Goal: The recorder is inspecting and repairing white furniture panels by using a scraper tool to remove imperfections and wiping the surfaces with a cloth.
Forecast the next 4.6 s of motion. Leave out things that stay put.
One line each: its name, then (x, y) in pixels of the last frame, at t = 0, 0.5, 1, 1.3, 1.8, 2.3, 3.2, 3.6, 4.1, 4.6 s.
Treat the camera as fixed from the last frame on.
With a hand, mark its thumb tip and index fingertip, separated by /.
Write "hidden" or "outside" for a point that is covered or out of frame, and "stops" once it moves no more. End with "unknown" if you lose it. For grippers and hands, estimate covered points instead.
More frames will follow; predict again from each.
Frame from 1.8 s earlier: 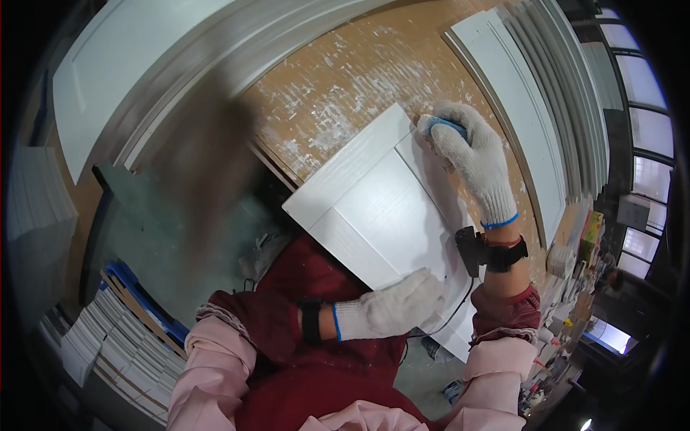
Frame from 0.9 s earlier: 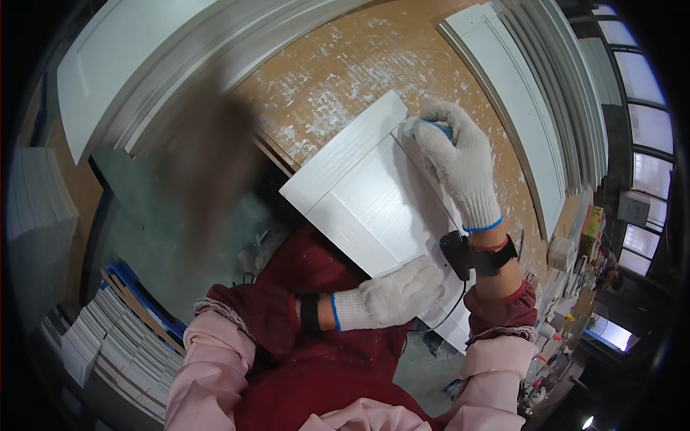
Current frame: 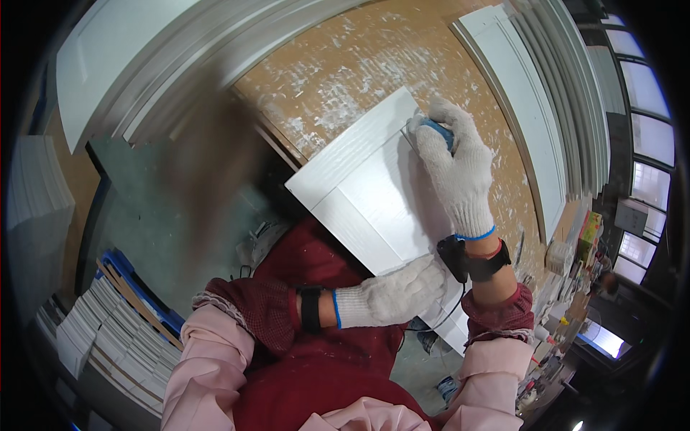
small blue scraper: (434, 131) (440, 135) (423, 133) (427, 126) (348, 177) (316, 181) (326, 168) (337, 190) (321, 181) (331, 175)
left hand: (419, 299)/(439, 285) (417, 303)/(438, 285) (419, 305)/(434, 287) (421, 304)/(434, 286) (425, 302)/(435, 286) (424, 296)/(435, 285) (424, 297)/(431, 281) (427, 287)/(436, 275) (428, 268)/(437, 254) (432, 293)/(445, 280)
right hand: (419, 128)/(431, 111) (426, 143)/(430, 115) (419, 139)/(406, 121) (426, 133)/(411, 113) (342, 190)/(336, 150) (298, 189)/(309, 169) (313, 185)/(314, 145) (326, 201)/(321, 161) (309, 192)/(303, 162) (317, 182)/(311, 154)

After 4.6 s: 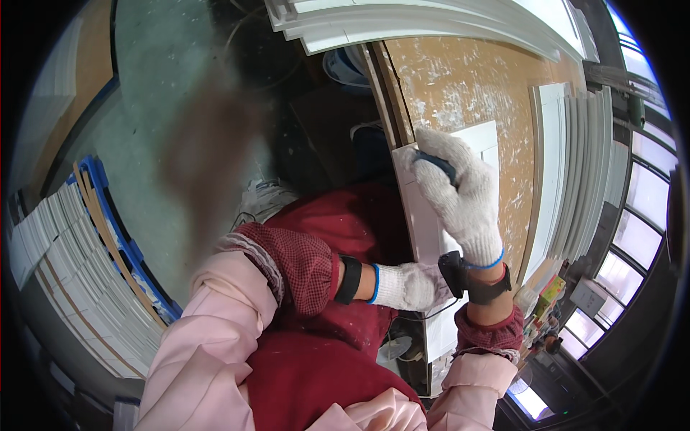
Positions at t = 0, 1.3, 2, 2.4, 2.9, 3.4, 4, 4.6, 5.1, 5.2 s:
small blue scraper: (431, 163) (484, 222) (489, 240) (488, 237) (492, 180) (489, 167) (490, 187) (489, 205) (491, 181) (488, 176)
right hand: (417, 163)/(417, 137) (476, 225)/(483, 202) (485, 240)/(485, 226) (484, 237)/(485, 222) (487, 183)/(486, 165) (483, 166)/(482, 151) (484, 186)/(483, 171) (482, 206)/(484, 190) (486, 183)/(485, 167) (483, 178)/(483, 162)

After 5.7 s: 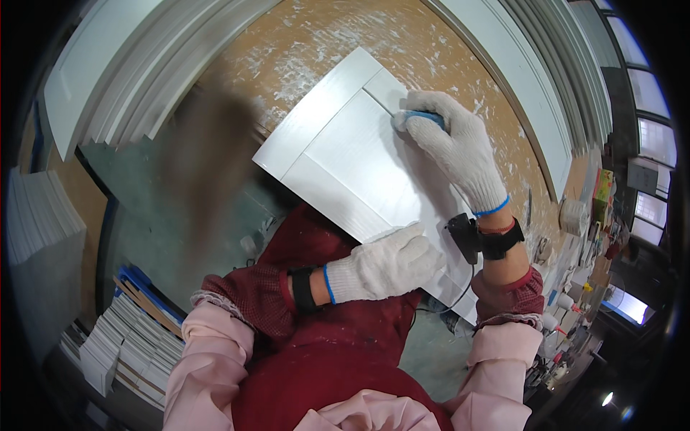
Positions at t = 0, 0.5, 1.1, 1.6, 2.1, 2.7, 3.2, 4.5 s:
small blue scraper: (423, 119) (449, 148) (477, 192) (490, 219) (498, 241) (507, 268) (513, 285) (479, 288)
left hand: (421, 267)/(433, 258) (418, 269)/(436, 257) (418, 260)/(437, 254) (412, 256)/(433, 256) (410, 246)/(431, 252) (398, 250)/(426, 250) (392, 246)/(421, 248) (384, 279)/(374, 270)
right hand: (409, 124)/(413, 107) (436, 152)/(438, 135) (469, 194)/(469, 177) (484, 221)/(484, 203) (493, 243)/(496, 225) (502, 269)/(505, 256) (509, 284)/(514, 274) (471, 293)/(489, 269)

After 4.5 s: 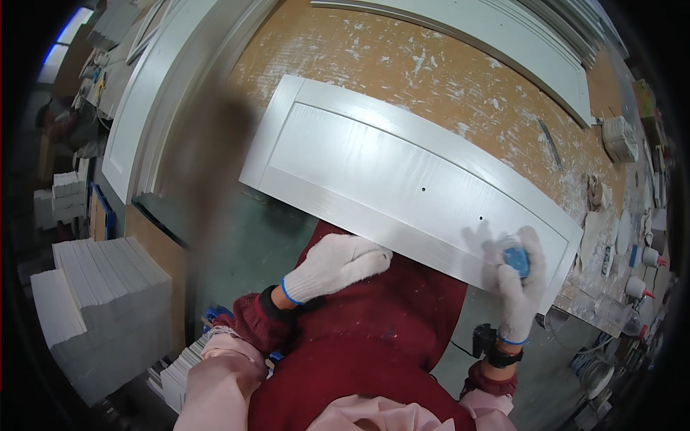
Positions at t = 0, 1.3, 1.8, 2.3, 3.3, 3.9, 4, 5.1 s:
small blue scraper: (515, 259) (387, 259) (449, 302) (470, 304) (481, 313) (477, 312) (478, 312) (484, 308)
beige wiping cloth: (595, 210) (587, 210) (583, 303) (538, 323) (553, 289) (540, 326) (544, 316) (565, 271)
left hand: (382, 263)/(382, 258) (404, 259)/(395, 240) (449, 289)/(481, 279) (470, 280)/(498, 278) (480, 289)/(499, 285) (468, 298)/(500, 285) (469, 297)/(502, 285) (479, 296)/(507, 288)
right hand: (505, 266)/(524, 231) (583, 205)/(603, 187) (601, 278)/(607, 268) (550, 298)/(547, 296) (561, 247)/(561, 242) (550, 277)/(548, 278) (555, 264)/(554, 263) (575, 227)/(576, 218)

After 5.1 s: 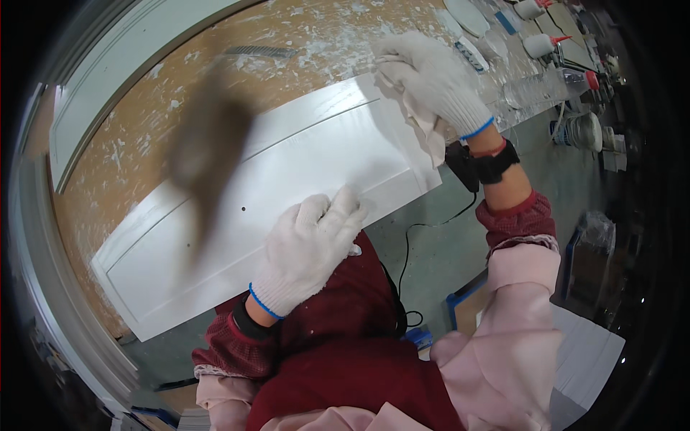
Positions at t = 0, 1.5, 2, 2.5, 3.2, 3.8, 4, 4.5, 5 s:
small blue scraper: (355, 250) (358, 245) (356, 248) (235, 302) (229, 317) hidden hidden hidden hidden
beige wiping cloth: (418, 116) (412, 154) (419, 137) (369, 113) (134, 238) (125, 256) (126, 258) (129, 254) (122, 245)
left hand: (341, 243)/(358, 211) (344, 242)/(356, 210) (343, 245)/(343, 211) (230, 296)/(215, 300) (219, 306)/(205, 291) (223, 304)/(201, 286) (224, 302)/(202, 283) (222, 301)/(203, 282) (220, 304)/(206, 288)
right hand: (377, 70)/(372, 60) (353, 102)/(354, 94) (357, 89)/(360, 85) (321, 102)/(313, 96) (123, 230)/(112, 228) (110, 249)/(109, 248) (111, 252)/(110, 251) (110, 250)/(107, 249) (100, 245)/(101, 240)

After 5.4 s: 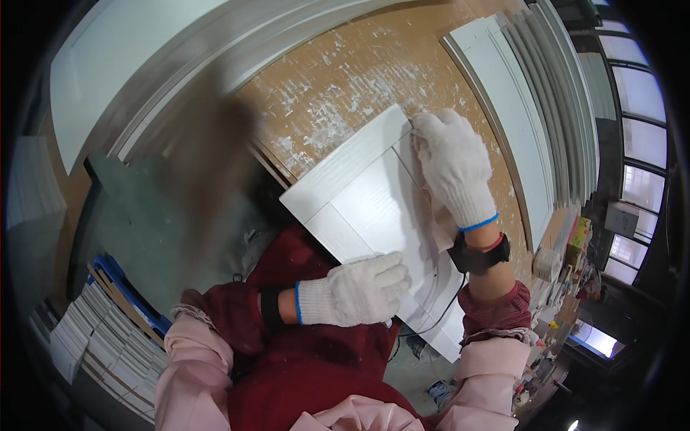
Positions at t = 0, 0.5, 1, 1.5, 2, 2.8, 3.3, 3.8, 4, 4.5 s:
beige wiping cloth: (436, 207) (418, 185) (434, 166) (327, 243) (332, 240) (320, 198) (313, 232) (327, 232) (321, 240) (448, 210)
left hand: (378, 303)/(382, 294) (377, 306)/(388, 293) (383, 305)/(389, 295) (396, 302)/(397, 289) (394, 300)/(399, 285) (394, 302)/(398, 288) (390, 299)/(394, 290) (386, 300)/(390, 288) (381, 308)/(388, 293) (373, 305)/(377, 295)
right hand: (419, 141)/(413, 126) (400, 112)/(394, 99) (409, 105)/(406, 92) (308, 220)/(291, 206) (323, 222)/(304, 204) (296, 171)/(284, 128) (306, 214)/(282, 196) (303, 184)/(284, 169) (304, 200)/(298, 192) (452, 166)/(450, 141)

